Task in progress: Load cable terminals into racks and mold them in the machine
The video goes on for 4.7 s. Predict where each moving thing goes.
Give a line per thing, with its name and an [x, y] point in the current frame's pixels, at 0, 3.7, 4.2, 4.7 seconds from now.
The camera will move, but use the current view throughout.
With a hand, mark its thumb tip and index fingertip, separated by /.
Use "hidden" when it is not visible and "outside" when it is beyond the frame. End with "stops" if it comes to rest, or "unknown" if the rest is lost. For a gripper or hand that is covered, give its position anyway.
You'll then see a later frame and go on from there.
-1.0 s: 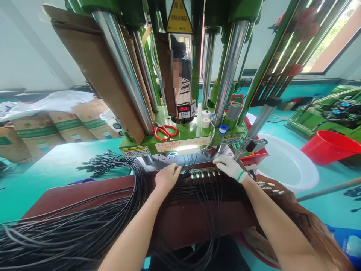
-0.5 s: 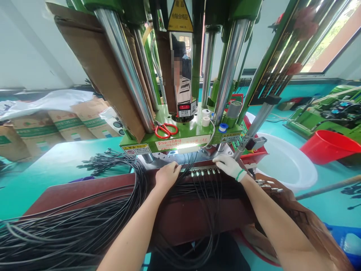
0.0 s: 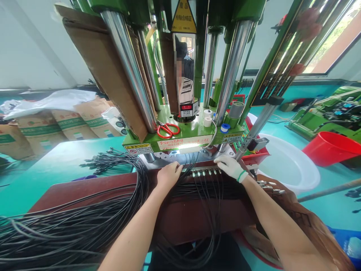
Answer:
bunch of black cables with molded ends: [190, 162] [189, 158] [197, 167] [193, 196]
left hand: [181, 166]/[179, 169] [187, 147]/[187, 148] [201, 156]/[205, 158] [204, 203]/[204, 212]

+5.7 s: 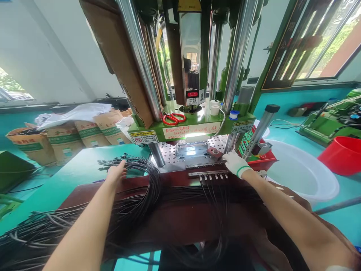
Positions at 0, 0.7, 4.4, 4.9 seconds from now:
bunch of black cables with metal terminals: [215, 197] [215, 199] [199, 165] [200, 165]
right hand: [228, 162]/[224, 160] [229, 168]/[222, 168] unknown

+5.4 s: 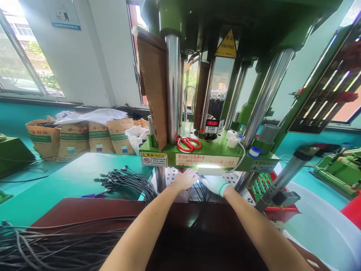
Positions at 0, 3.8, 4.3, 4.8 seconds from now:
bunch of black cables with metal terminals: [202, 197] [212, 214] stops
left hand: [197, 176]/[199, 173] outside outside outside
right hand: [203, 179]/[203, 175] outside outside outside

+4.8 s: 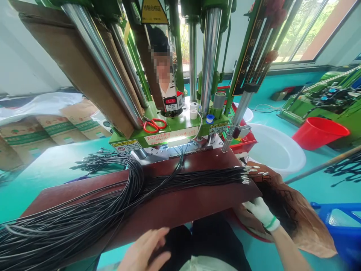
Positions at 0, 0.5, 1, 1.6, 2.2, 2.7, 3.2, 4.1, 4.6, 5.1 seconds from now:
bunch of black cables with metal terminals: hidden hidden [210, 158] [227, 182] [229, 188] [227, 188] [230, 192] [211, 214] [228, 197] [222, 201]
left hand: [163, 251]/[166, 229] [196, 186]/[197, 187] [192, 170]/[191, 172] [199, 181]/[201, 180] [198, 173]/[195, 175] [190, 169]/[188, 170] [198, 168]/[198, 172] [210, 256]/[207, 256] [232, 204]/[230, 216] [230, 183]/[231, 189]
right hand: [243, 197]/[242, 193] [244, 201]/[243, 191] [251, 203]/[249, 198] [233, 174]/[225, 171] [234, 182]/[226, 178] [235, 180]/[224, 177] [236, 186]/[225, 182] [209, 240]/[189, 234] [239, 159]/[226, 150] [218, 175]/[203, 170]

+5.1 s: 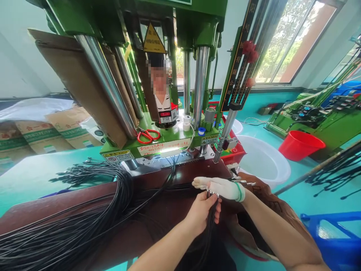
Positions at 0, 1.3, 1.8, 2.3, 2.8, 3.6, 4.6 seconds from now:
long metal terminal rack: hidden [203, 177] [204, 175] [200, 178] [200, 178] [195, 180] [196, 183]
bunch of black cables with metal terminals: [212, 212] [200, 199] [193, 196] [197, 198] [192, 206] [195, 209] [194, 214]
left hand: [220, 193]/[220, 200] [210, 196]/[207, 199] [200, 188]/[202, 193] [208, 194]/[203, 200] [193, 186]/[196, 188] [200, 185]/[199, 194] [196, 187]/[192, 193]
right hand: [207, 185]/[194, 181] [213, 185]/[205, 187] [214, 186]/[207, 182] [212, 189]/[205, 181] [211, 190]/[206, 181] [209, 194]/[203, 183] [210, 194]/[203, 185]

